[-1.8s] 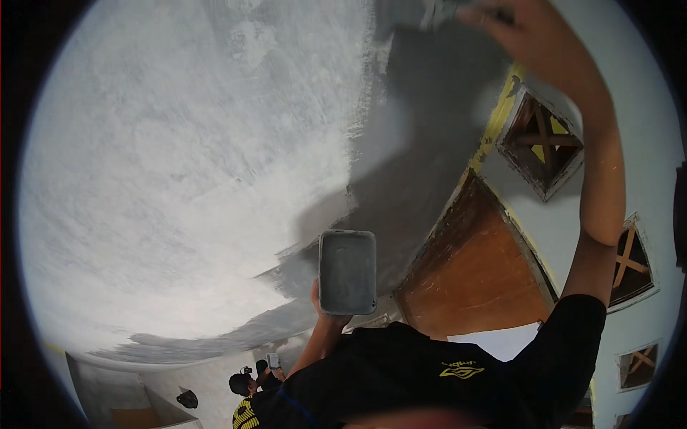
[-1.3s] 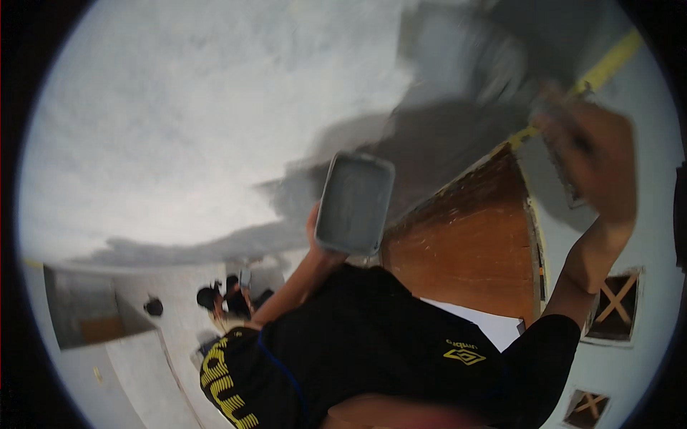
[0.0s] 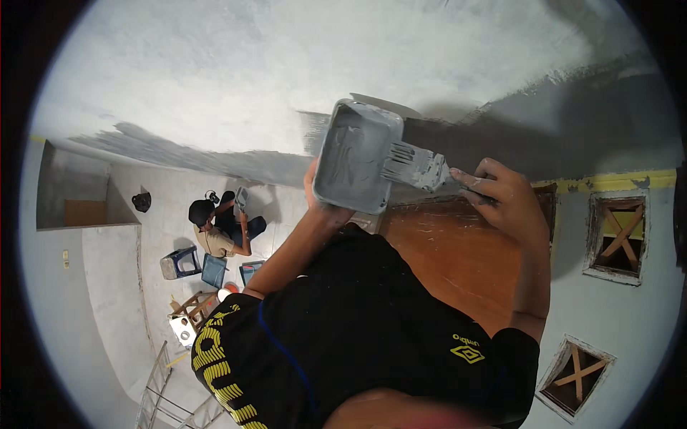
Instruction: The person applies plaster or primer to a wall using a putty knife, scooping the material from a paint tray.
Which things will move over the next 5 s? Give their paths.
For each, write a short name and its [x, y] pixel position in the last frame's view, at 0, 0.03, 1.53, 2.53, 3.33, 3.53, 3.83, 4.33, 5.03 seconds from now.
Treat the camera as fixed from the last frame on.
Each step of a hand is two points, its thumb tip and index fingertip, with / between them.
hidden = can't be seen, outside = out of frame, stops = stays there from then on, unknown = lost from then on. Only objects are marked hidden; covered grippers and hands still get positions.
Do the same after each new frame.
rectangular gray paint container: [357, 157] [356, 156] [391, 168] [416, 165] [434, 168] [437, 168] [438, 171] [445, 170] [435, 164]
wide paint-covered brush: [432, 173] [432, 172] hidden [652, 100] [659, 118] hidden hidden hidden hidden
left hand: [325, 152]/[354, 136] [323, 152]/[351, 137] [361, 153]/[395, 149] [384, 147]/[418, 147] [408, 143]/[443, 152] [409, 142]/[443, 152] [415, 146]/[446, 155] [422, 146]/[455, 157] [412, 139]/[441, 147]

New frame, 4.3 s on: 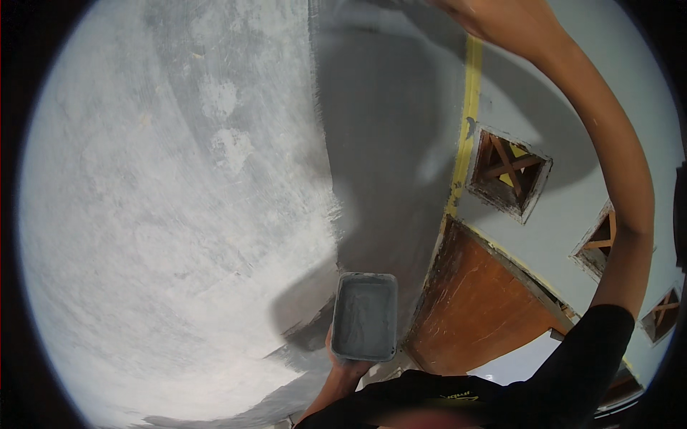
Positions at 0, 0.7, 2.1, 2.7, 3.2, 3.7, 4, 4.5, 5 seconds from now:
rectangular gray paint container: [364, 316] [359, 317] [354, 320] [353, 322] [365, 319] [358, 324] [365, 317] [360, 326] [353, 339]
wide paint-covered brush: [389, 15] [388, 11] hidden [372, 35] [372, 79] [372, 123] [367, 111] [357, 92] [365, 253]
left hand: [338, 319]/[361, 303] [332, 319]/[352, 304] [331, 320]/[352, 306] [327, 324]/[350, 309] [336, 323]/[360, 308] [330, 326]/[353, 309] [335, 323]/[358, 308] [334, 328]/[355, 311] [327, 342]/[347, 325]
right hand: [456, 5]/outside [453, 2]/outside outside [446, 29]/[441, 23] outside [439, 94]/[423, 95] outside [427, 109]/[398, 91] [414, 259]/[397, 252]

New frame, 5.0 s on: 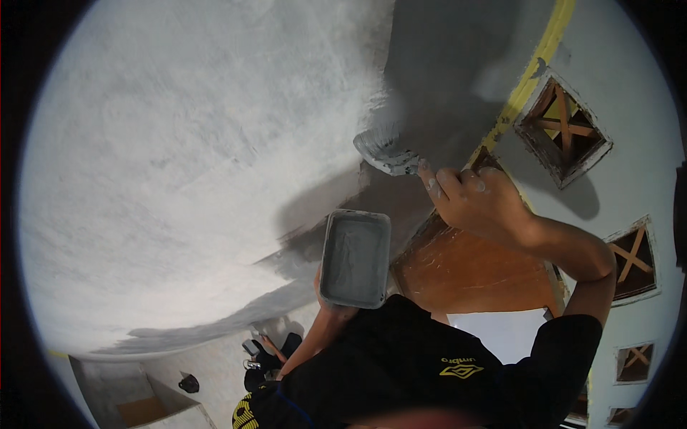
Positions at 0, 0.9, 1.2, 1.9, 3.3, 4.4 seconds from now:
rectangular gray paint container: [355, 258] [335, 282] [342, 274] [349, 277] [330, 277] [321, 281]
wide paint-covered brush: [397, 162] [388, 238] [371, 268] [360, 271] [371, 264] [359, 253]
left hand: [326, 258]/[352, 242] [310, 287]/[326, 274] [316, 277]/[333, 265] [322, 277]/[339, 265] [306, 286]/[320, 268] [296, 292]/[307, 271]
right hand: [452, 184]/[435, 171] [407, 253]/[403, 246] [397, 260]/[394, 250] [379, 268]/[377, 259] [394, 258]/[392, 249] [393, 255]/[379, 242]

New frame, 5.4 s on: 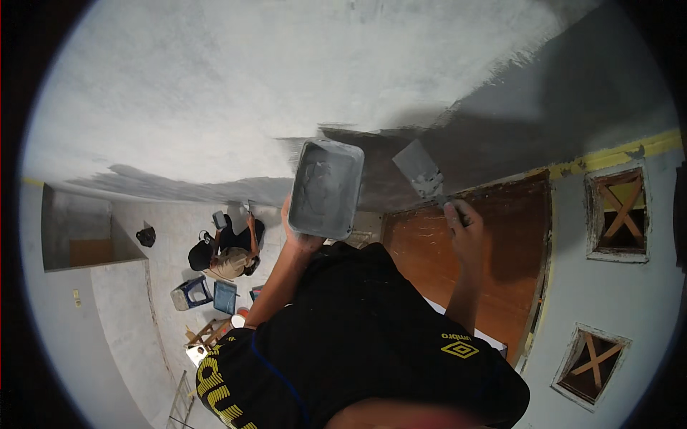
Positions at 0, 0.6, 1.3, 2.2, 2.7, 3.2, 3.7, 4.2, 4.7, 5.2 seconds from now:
rectangular gray paint container: [326, 189] [332, 190] [346, 187] [345, 189] [345, 186] [350, 184] [355, 187] [351, 186] [352, 186] [364, 183]
wide paint-covered brush: [426, 181] [421, 167] [506, 95] [420, 159] [459, 131] [554, 51] [486, 113] [424, 171] [500, 91] hidden
left hand: [295, 188]/[317, 174] [303, 186]/[326, 175] [315, 181]/[341, 171] [313, 184]/[338, 174] [315, 179]/[341, 170] [318, 176]/[347, 167] [323, 176]/[351, 169] [319, 177]/[345, 169] [321, 178]/[348, 168] [332, 172]/[360, 166]
right hand: [446, 205]/[442, 207] [420, 197]/[410, 198] [499, 130]/[488, 116] [422, 182]/[417, 198] [458, 165]/[444, 177] [553, 87]/[528, 89] [483, 148]/[468, 163] [424, 195]/[412, 208] [502, 128]/[480, 151] [626, 59]/[598, 57]

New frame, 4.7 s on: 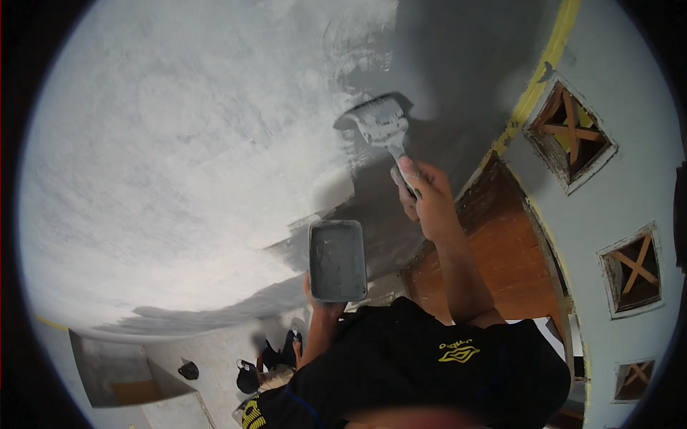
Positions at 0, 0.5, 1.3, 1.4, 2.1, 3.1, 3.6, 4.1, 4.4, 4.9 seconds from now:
rectangular gray paint container: [337, 262] [346, 255] [346, 251] [346, 250] [358, 248] [354, 243] [350, 242] [361, 240] [356, 245] [357, 248]
wide paint-covered brush: [385, 131] outside [411, 81] [410, 62] outside [394, 45] outside [422, 2] [427, 29] [420, 129]
left hand: [310, 266]/[327, 249] [316, 259]/[335, 243] [316, 252]/[338, 237] [318, 251]/[339, 235] [330, 246]/[351, 232] [326, 239]/[347, 225] [324, 240]/[345, 227] [333, 237]/[356, 225] [331, 241]/[352, 229] [331, 246]/[353, 231]
right hand: [402, 158]/[398, 185] [437, 23]/[423, 45] [478, 76]/[479, 78] [479, 58]/[475, 56] outside [491, 60]/[496, 66] outside unknown

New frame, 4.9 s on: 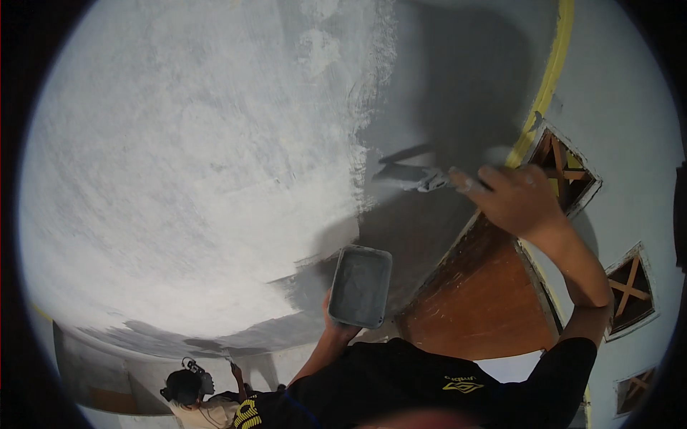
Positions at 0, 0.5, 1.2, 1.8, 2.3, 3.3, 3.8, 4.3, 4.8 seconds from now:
rectangular gray paint container: [361, 286] [352, 289] [331, 297] [323, 302] [327, 313] [342, 311] [344, 309] [325, 310] [322, 310]
wide paint-covered brush: [426, 179] [407, 201] [424, 170] [380, 269] [373, 287] [354, 308] [346, 315] [367, 298] [379, 291]
left hand: [337, 283]/[358, 271] [328, 289]/[348, 275] [307, 296]/[328, 282] [302, 302]/[318, 289] [306, 312]/[321, 301] [319, 311]/[333, 300] [318, 310]/[334, 300] [301, 319]/[314, 301] [299, 317]/[310, 302]
right hand: [483, 186]/[462, 175] [447, 199]/[446, 200] [458, 224]/[446, 191] [400, 292]/[393, 272] [393, 301]/[385, 286] [376, 306]/[367, 299] [375, 311]/[363, 304] [398, 300]/[385, 289] [407, 296]/[398, 283]

